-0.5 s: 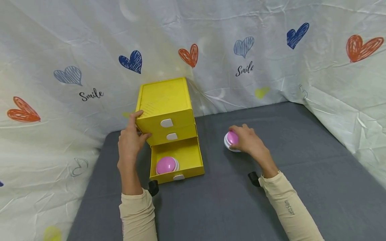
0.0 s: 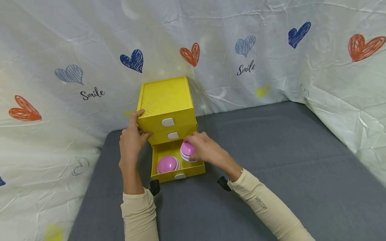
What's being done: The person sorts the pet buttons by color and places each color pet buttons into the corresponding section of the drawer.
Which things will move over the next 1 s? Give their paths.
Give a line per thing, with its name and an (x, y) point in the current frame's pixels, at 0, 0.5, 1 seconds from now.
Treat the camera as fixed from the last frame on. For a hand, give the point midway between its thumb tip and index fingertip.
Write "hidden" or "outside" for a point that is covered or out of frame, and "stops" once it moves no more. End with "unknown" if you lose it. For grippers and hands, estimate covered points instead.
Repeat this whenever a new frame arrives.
pink pet button with white base: (190, 151) (187, 158) hidden

